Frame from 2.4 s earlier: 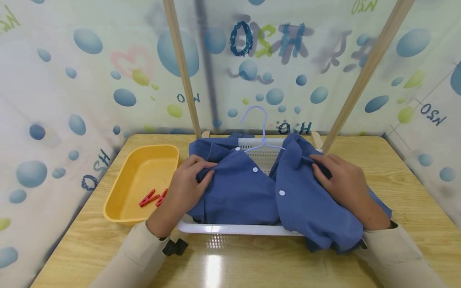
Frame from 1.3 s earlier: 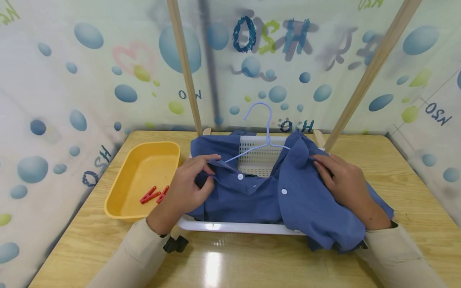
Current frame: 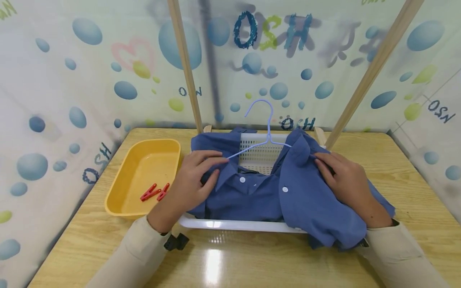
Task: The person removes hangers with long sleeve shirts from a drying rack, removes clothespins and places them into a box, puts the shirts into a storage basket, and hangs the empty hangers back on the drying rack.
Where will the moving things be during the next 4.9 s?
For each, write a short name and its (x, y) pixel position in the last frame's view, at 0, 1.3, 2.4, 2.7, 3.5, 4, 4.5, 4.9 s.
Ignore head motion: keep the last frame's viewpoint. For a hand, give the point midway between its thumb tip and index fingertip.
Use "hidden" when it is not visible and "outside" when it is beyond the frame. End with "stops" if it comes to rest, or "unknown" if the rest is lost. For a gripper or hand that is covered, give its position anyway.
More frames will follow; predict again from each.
light blue wire hanger: (269, 141) (273, 137) (274, 136) (275, 135) (277, 136) (279, 134) stops
left hand: (220, 167) (209, 165) (209, 161) (208, 161) (203, 160) (201, 159) stops
right hand: (312, 161) (318, 157) (321, 154) (323, 155) stops

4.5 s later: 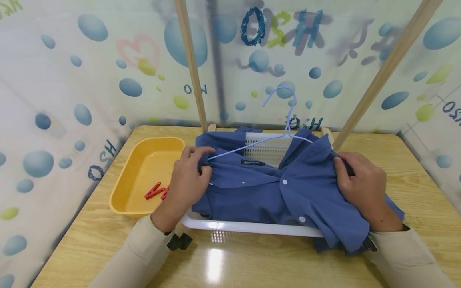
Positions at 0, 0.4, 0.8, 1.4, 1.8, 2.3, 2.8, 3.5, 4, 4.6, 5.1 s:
light blue wire hanger: (287, 134) (289, 132) (290, 131) (292, 131) (293, 129) (297, 127) (299, 127) (286, 137) (281, 136) (277, 135) (269, 132)
right hand: (332, 156) (334, 157) (335, 157) (336, 157) (335, 157) (336, 156) (337, 156) (331, 160) (324, 161) (319, 164) (318, 165)

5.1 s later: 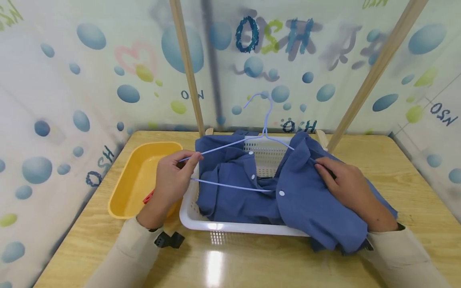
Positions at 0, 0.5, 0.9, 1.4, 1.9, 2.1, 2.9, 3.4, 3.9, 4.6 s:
light blue wire hanger: (264, 135) (260, 134) (258, 134) (252, 132) (248, 128) (246, 126) (222, 115) (215, 103) (230, 106) (285, 116)
left hand: (197, 156) (193, 154) (190, 153) (182, 149) (174, 146) (170, 145) (143, 143) (135, 139) (151, 141) (197, 134)
right hand: (313, 166) (312, 167) (310, 169) (309, 170) (308, 172) (308, 172) (308, 175) (308, 174) (314, 166) (334, 158)

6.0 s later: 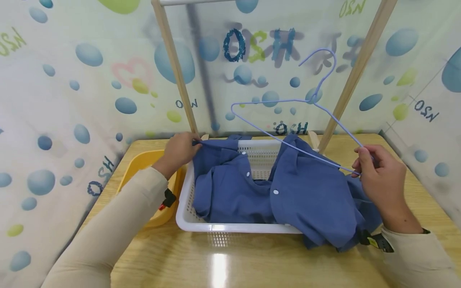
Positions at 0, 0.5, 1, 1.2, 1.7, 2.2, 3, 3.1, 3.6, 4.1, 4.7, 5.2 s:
blue long sleeve shirt: (282, 190) (283, 190) (280, 188) (280, 188) (283, 190) (286, 191) (300, 197) (300, 197) (293, 181) (292, 183) (290, 176) (296, 179)
light blue wire hanger: (312, 102) (313, 102) (314, 101) (314, 101) (315, 101) (316, 101) (324, 94) (326, 94) (329, 95) (329, 96) (338, 91) (344, 86)
left hand: (197, 144) (192, 133) (182, 123) (181, 124) (202, 137) (230, 168) (289, 182) (304, 190) (345, 220) (340, 226) (332, 209) (299, 154)
right hand: (353, 149) (354, 149) (354, 149) (354, 149) (355, 149) (356, 148) (368, 144) (370, 143) (376, 143) (376, 145) (382, 144) (388, 141)

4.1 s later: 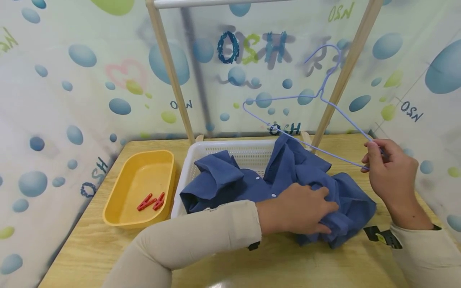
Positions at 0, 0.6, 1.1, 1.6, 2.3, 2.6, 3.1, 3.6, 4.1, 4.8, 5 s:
blue long sleeve shirt: (285, 181) (283, 174) (287, 176) (263, 161) (256, 179) (257, 178) (264, 183) (264, 183) (262, 183) (265, 191) (261, 189)
light blue wire hanger: (319, 97) (327, 92) (333, 87) (332, 84) (324, 90) (323, 91) (321, 93) (320, 93) (319, 91) (328, 91) (331, 89)
left hand: (330, 222) (323, 205) (291, 152) (237, 114) (228, 162) (225, 177) (228, 184) (231, 186) (239, 170) (283, 182) (285, 170)
right hand: (364, 144) (369, 143) (374, 140) (372, 137) (365, 140) (364, 142) (362, 143) (362, 143) (362, 141) (370, 144) (373, 142)

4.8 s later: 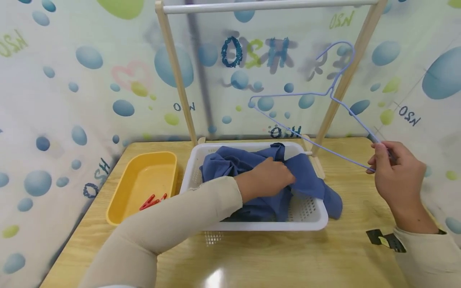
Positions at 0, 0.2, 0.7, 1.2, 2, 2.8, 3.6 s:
blue long sleeve shirt: (268, 192) (265, 190) (259, 183) (259, 188) (259, 185) (250, 184) (250, 184)
light blue wire hanger: (330, 94) (333, 93) (331, 91) (333, 90) (337, 60) (338, 42) (323, 56)
left hand: (285, 183) (288, 171) (264, 143) (258, 171) (259, 188) (213, 181) (203, 181)
right hand: (371, 146) (374, 145) (370, 144) (373, 144) (380, 114) (379, 96) (368, 104)

